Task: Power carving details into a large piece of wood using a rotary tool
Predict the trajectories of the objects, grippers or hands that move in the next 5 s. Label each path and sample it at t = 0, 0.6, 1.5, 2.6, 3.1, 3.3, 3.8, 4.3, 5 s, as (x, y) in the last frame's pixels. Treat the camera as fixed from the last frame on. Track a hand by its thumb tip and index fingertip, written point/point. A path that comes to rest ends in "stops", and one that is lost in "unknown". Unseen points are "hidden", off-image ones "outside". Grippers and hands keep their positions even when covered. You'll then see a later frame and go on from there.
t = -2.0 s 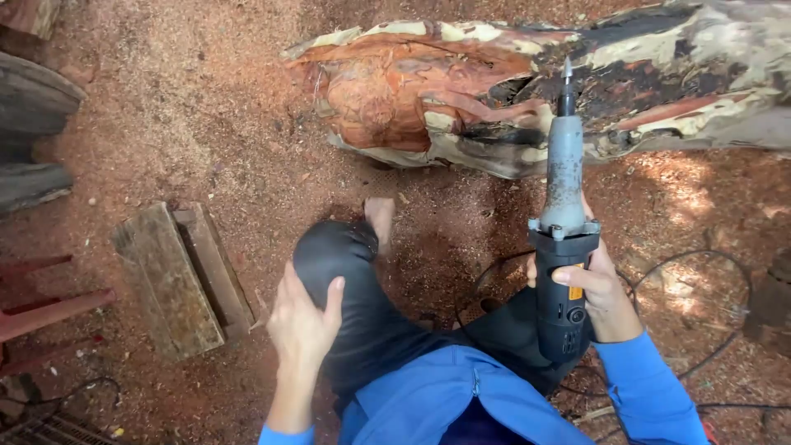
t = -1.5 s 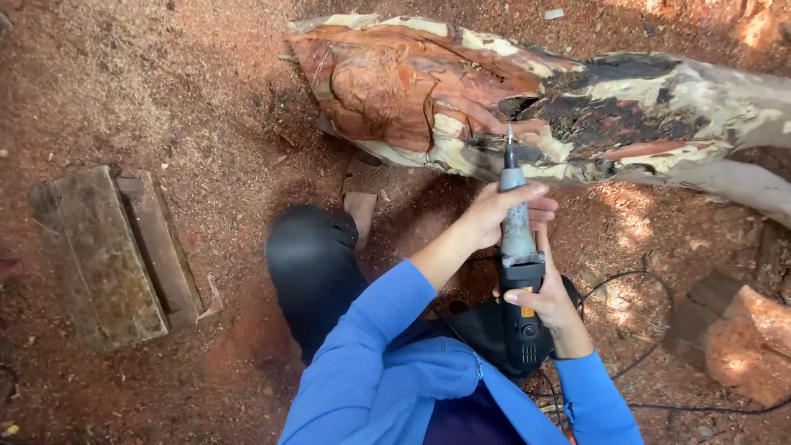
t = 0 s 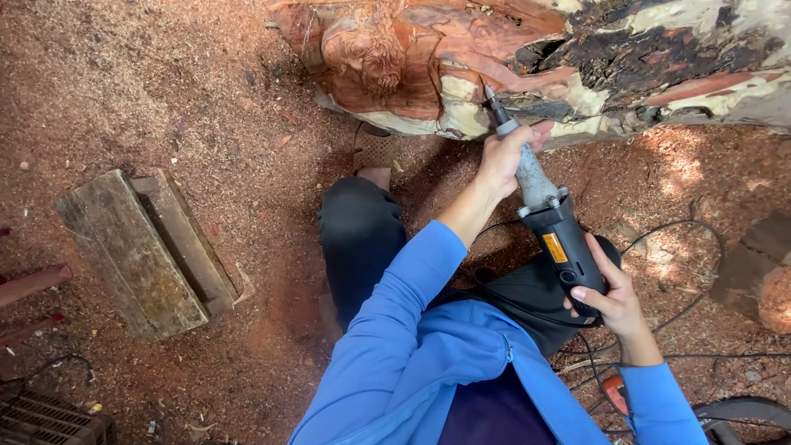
left hand: (539, 131)/(539, 137) (542, 132)/(547, 121) (541, 138)/(551, 129) (547, 137)/(555, 132) (549, 134)/(556, 129) (546, 134)/(551, 132) (535, 128)/(551, 110) (536, 130)/(550, 111) (537, 133)/(531, 139)
right hand: (572, 289)/(587, 231) (576, 289)/(589, 230) (583, 299)/(592, 236) (584, 307)/(595, 243) (582, 307)/(593, 243) (578, 308)/(592, 244) (588, 295)/(598, 229) (580, 302)/(593, 234) (578, 305)/(593, 238)

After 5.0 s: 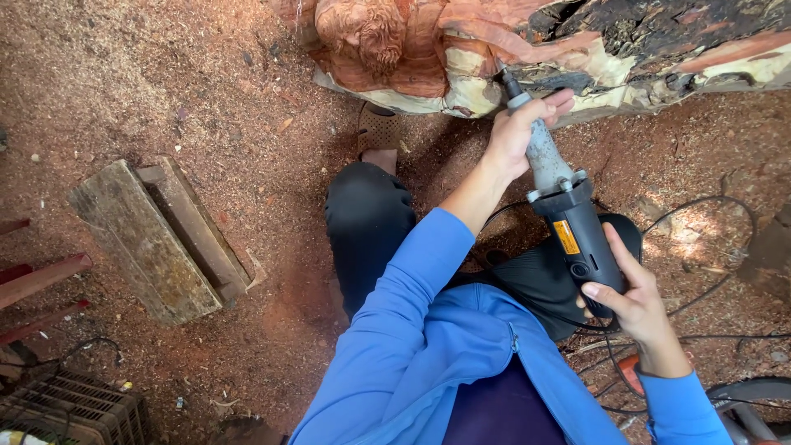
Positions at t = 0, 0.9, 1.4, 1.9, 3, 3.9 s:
grey and black corded rotary tool: (562, 198) (580, 189) (574, 181) (573, 182) (580, 192) (576, 179)
left hand: (549, 112)/(543, 119) (564, 98)/(574, 73) (552, 93)/(568, 78) (554, 96)/(569, 77) (571, 101)/(584, 76) (557, 90)/(570, 87)
right hand: (586, 294)/(606, 225) (614, 285)/(630, 212) (612, 275)/(622, 204) (608, 276)/(621, 205) (612, 289)/(634, 219) (611, 276)/(628, 206)

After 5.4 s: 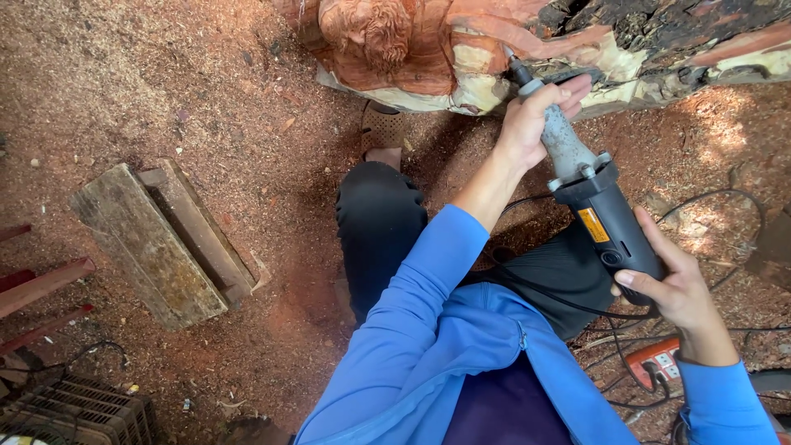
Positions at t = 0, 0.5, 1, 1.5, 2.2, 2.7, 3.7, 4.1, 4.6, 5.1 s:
grey and black corded rotary tool: (585, 184) (585, 192) (581, 189) (576, 187) (578, 199) (578, 198) (574, 202) (586, 204) (602, 174) (603, 176)
left hand: (565, 96)/(573, 100) (569, 106)/(585, 91) (565, 102)/(585, 89) (553, 103)/(570, 101) (563, 113)/(561, 111) (564, 116)/(581, 100) (562, 116)/(567, 115) (566, 120)/(582, 100) (560, 93)/(566, 79) (565, 96)/(577, 73)
right hand: (621, 283)/(637, 209) (620, 289)/(635, 220) (614, 285)/(631, 218) (608, 277)/(624, 210) (608, 292)/(627, 223) (607, 292)/(626, 221) (598, 296)/(617, 228) (622, 301)/(639, 227) (650, 269)/(665, 200) (651, 272)/(666, 198)

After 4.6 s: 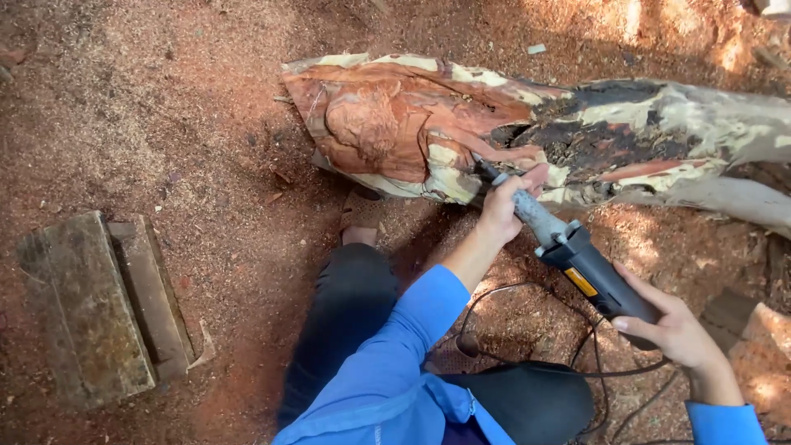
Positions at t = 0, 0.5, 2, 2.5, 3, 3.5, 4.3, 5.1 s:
grey and black corded rotary tool: (565, 246) (565, 247) (540, 307) (540, 301) (518, 264) (518, 261) (539, 256) (541, 261)
left hand: (525, 182)/(528, 174) (528, 183)/(536, 169) (550, 240)/(555, 234) (549, 234)/(556, 228) (516, 194)/(514, 189) (516, 194)/(515, 189) (518, 185)/(516, 186) (525, 190)/(524, 190)
right hand: (617, 329)/(618, 269) (618, 331)/(618, 266) outside (651, 371)/(643, 341) (550, 342)/(555, 292) (550, 340)/(556, 287) (579, 341)/(580, 283) (579, 345)/(580, 287)

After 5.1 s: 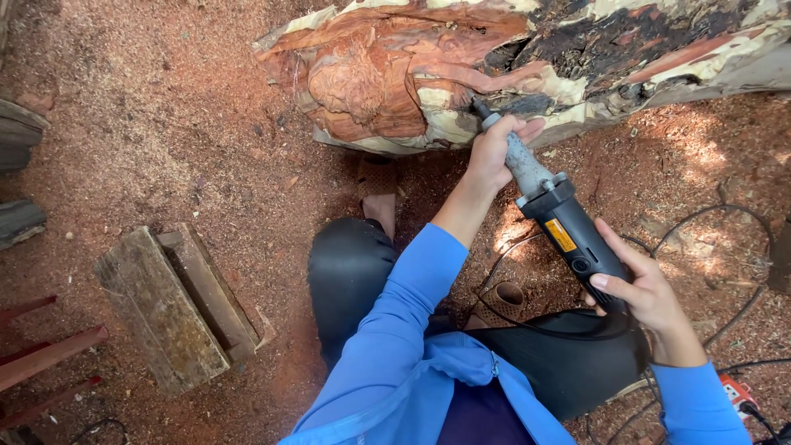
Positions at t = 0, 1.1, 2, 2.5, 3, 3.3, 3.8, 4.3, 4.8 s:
grey and black corded rotary tool: (548, 199) (529, 213) (525, 211) (530, 209) (532, 207) (532, 205) (536, 202) (540, 199) (551, 205)
left hand: (522, 123)/(522, 123) (529, 137)/(523, 146) (524, 139)/(536, 135) (519, 135)/(524, 138) (517, 131)/(513, 139) (517, 130)/(521, 130) (523, 126)/(527, 132) (532, 123)/(536, 130) (544, 129)/(547, 125)
right hand: (596, 285)/(595, 221) (541, 288)/(563, 239) (528, 292)/(553, 234) (536, 294)/(558, 233) (545, 293)/(564, 231) (546, 294)/(566, 234) (549, 293)/(570, 232) (550, 294)/(574, 229) (565, 308)/(593, 237)

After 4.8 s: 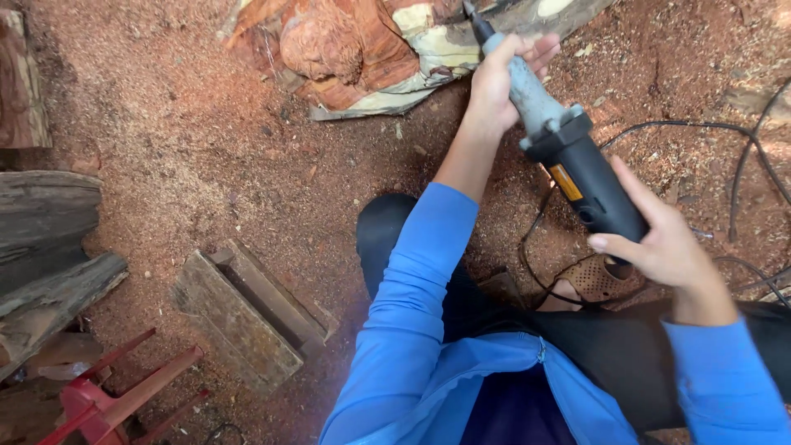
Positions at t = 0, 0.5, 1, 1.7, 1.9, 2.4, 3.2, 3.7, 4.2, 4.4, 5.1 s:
grey and black corded rotary tool: (557, 136) (571, 118) (583, 104) (591, 111) (590, 110) (594, 116) (593, 118) (587, 119) (583, 121) (578, 124) (571, 138)
left hand: (530, 46)/(537, 38) (519, 38)/(521, 38) (527, 19)/(535, 23) (525, 28)/(537, 33) unknown
right hand: (596, 250)/(615, 160) (640, 210)/(646, 137) (656, 202)/(659, 126) (658, 200)/(664, 121) (659, 202)/(666, 123) (661, 211)/(672, 131) (658, 212)/(669, 136) (643, 219)/(656, 143) (632, 221)/(643, 154) (618, 224)/(635, 158) (595, 236)/(620, 169)

